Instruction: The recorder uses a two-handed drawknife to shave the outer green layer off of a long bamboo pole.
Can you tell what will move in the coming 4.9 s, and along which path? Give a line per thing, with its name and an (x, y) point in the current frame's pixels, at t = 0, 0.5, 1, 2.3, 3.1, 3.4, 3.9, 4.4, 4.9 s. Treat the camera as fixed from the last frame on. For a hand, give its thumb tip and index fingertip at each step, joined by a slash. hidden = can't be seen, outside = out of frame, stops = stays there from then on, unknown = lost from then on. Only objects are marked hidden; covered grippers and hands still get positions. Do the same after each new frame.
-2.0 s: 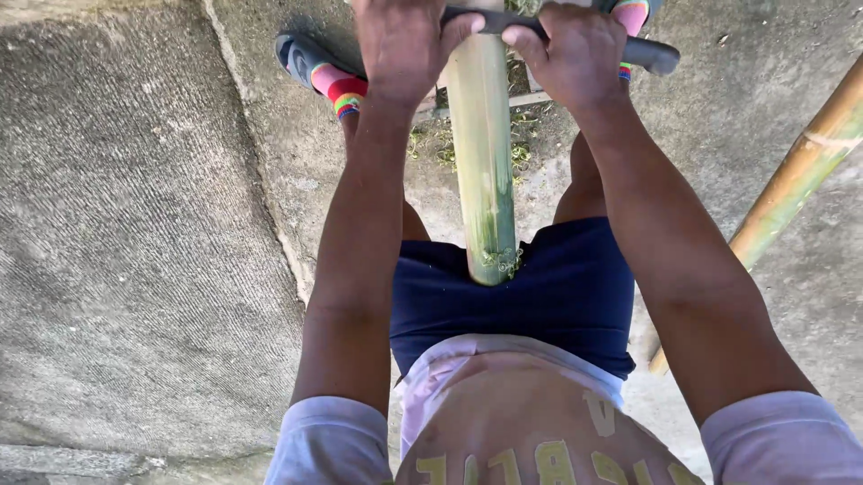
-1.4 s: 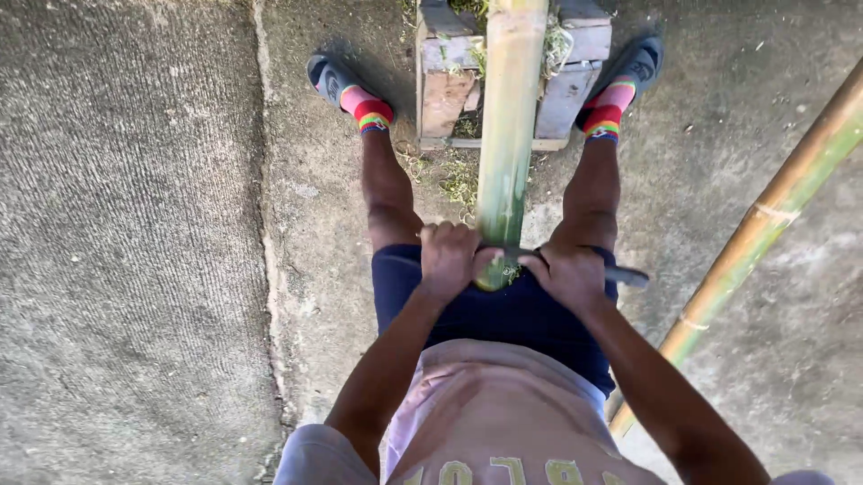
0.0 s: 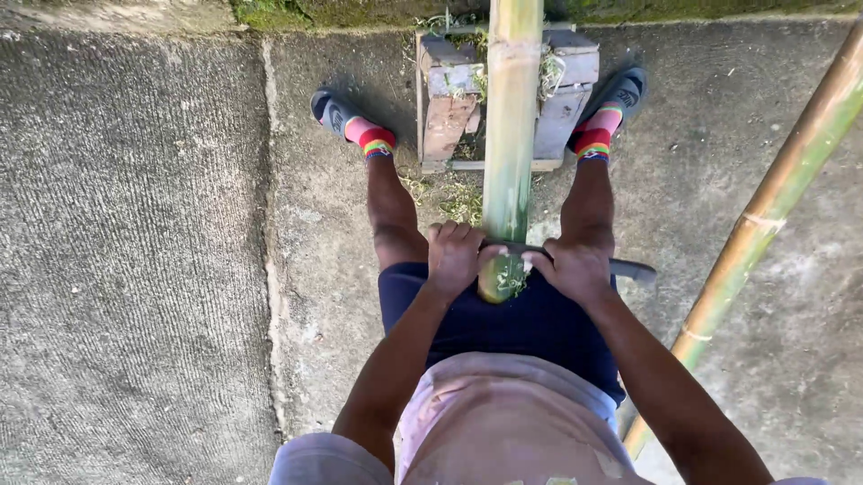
dark long-bladed knife: (534, 253) (558, 59) (561, 74) (522, 80) (520, 83) (515, 166) (519, 81) (508, 183) (517, 124)
left hand: (506, 251)/(481, 239) (524, 54)/(496, 41) (522, 77)/(494, 62) (505, 71)/(475, 54) (510, 68)/(488, 46) (503, 153)/(478, 145) (518, 65)/(497, 43) (495, 171)/(471, 164) (503, 116)/(478, 102)
right hand: (525, 258)/(551, 259) (552, 76)/(587, 81) (548, 88)/(588, 94) (513, 87)/(540, 104) (513, 91)/(527, 111) (509, 174)/(532, 187) (516, 91)/(526, 110) (501, 190)/(525, 202) (510, 132)/(528, 142)

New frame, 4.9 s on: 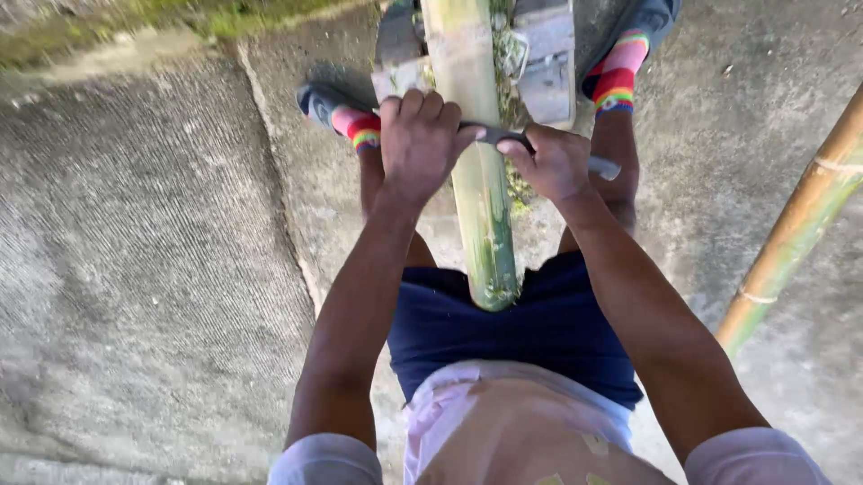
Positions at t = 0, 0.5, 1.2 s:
dark long-bladed knife: (503, 136) (515, 127) (498, 76)
pale green shaved bamboo pole: (476, 155) (471, 157) (481, 123)
left hand: (482, 135)/(450, 124) (518, 235)/(495, 200) (524, 165)/(452, 141)
right hand: (497, 146)/(525, 146) (537, 165)/(556, 176) (488, 122)/(520, 107)

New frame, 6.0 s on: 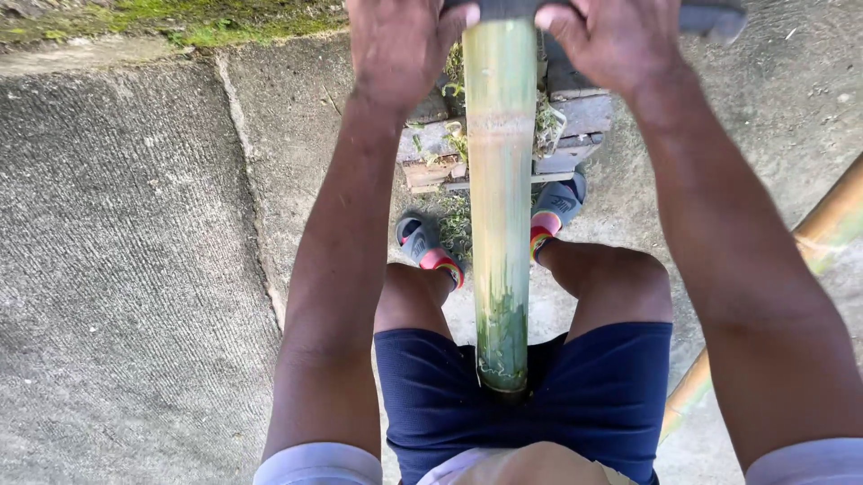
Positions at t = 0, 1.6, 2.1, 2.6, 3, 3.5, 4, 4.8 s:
dark long-bladed knife: (539, 7) hidden (527, 154) (530, 154) (532, 153) (527, 297) (544, 186) (536, 203)
left hand: (470, 8)/outside outside (477, 156)/(445, 151) unknown

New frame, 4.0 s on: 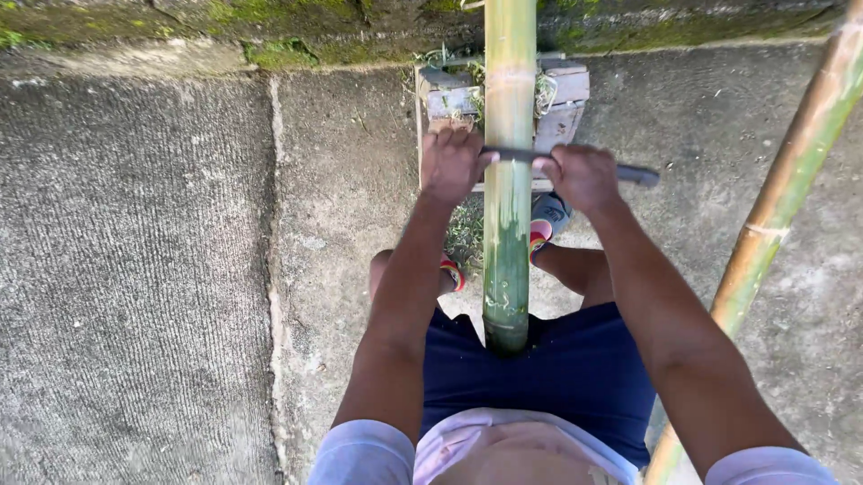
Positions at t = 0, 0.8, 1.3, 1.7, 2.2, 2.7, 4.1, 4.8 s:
dark long-bladed knife: (533, 158) (527, 167) (518, 240) (523, 126) (512, 137) (520, 273) (517, 287) (516, 153)
left hand: (497, 157)/(478, 147) (487, 171)/(465, 161) (483, 239)/(465, 228) (485, 130)/(461, 127) (475, 137)/(451, 130) (484, 271)/(463, 264) (484, 286)/(463, 282) (481, 154)/(460, 147)
right hand: (534, 167)/(557, 170) (523, 175)/(553, 181) (520, 243)/(544, 245) (523, 133)/(548, 136) (507, 143)/(534, 148) (520, 276)/(540, 279) (520, 289)/(543, 294) (514, 161)/(538, 166)

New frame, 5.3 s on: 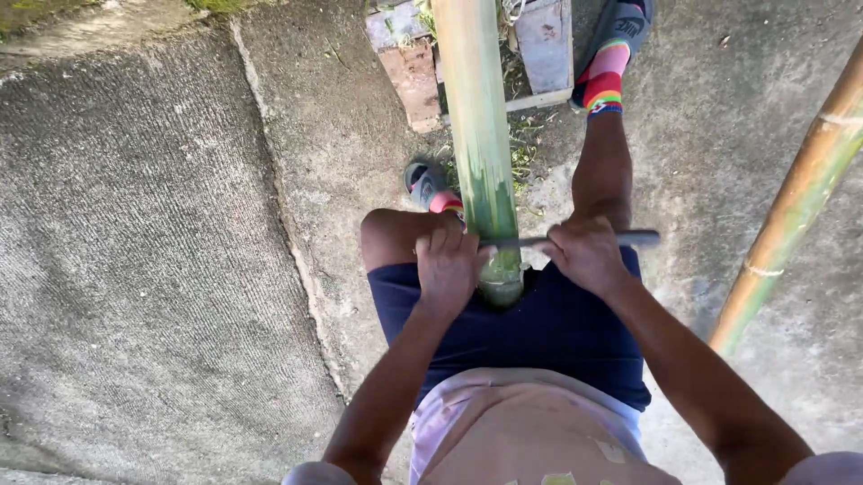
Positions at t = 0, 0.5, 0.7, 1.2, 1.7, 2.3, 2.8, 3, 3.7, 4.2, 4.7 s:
dark long-bladed knife: (531, 242) (506, 16) (512, 95) (527, 181) (505, 42) (528, 217) (507, 14) (508, 76) (520, 126) (517, 79) (547, 263)
right hand: (538, 242)/(560, 242) (520, 27)/(538, 25) (516, 107)/(545, 109) (529, 187)/(557, 193) (510, 54)/(539, 59) (532, 218)/(556, 218) (516, 31)/(533, 30) (512, 85)/(539, 93) (525, 133)/(556, 138) (525, 89)/(552, 95) (554, 263)/(574, 261)

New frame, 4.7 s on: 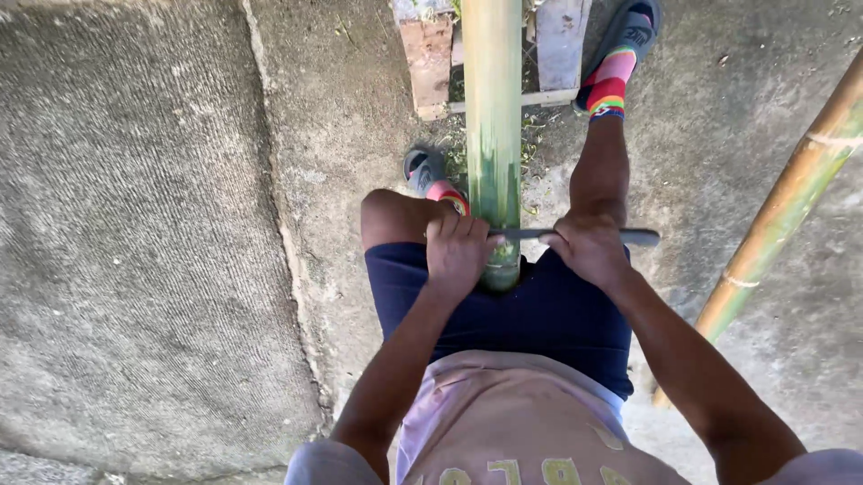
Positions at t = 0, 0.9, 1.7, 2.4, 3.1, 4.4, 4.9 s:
dark long-bladed knife: (537, 233) (542, 117) outside (554, 201) (546, 259) (553, 225) (553, 86)
left hand: (502, 235)/(479, 230) (504, 123)/(479, 113) (494, 7)/(479, 11) (510, 208)/(489, 199) (509, 259)/(490, 250) (509, 235)/(490, 225) (498, 85)/(476, 76)
right hand: (542, 235)/(561, 235) (545, 127)/(582, 129) outside (554, 211)/(576, 211) (551, 265)/(576, 267) (555, 232)/(581, 233) (548, 96)/(578, 95)

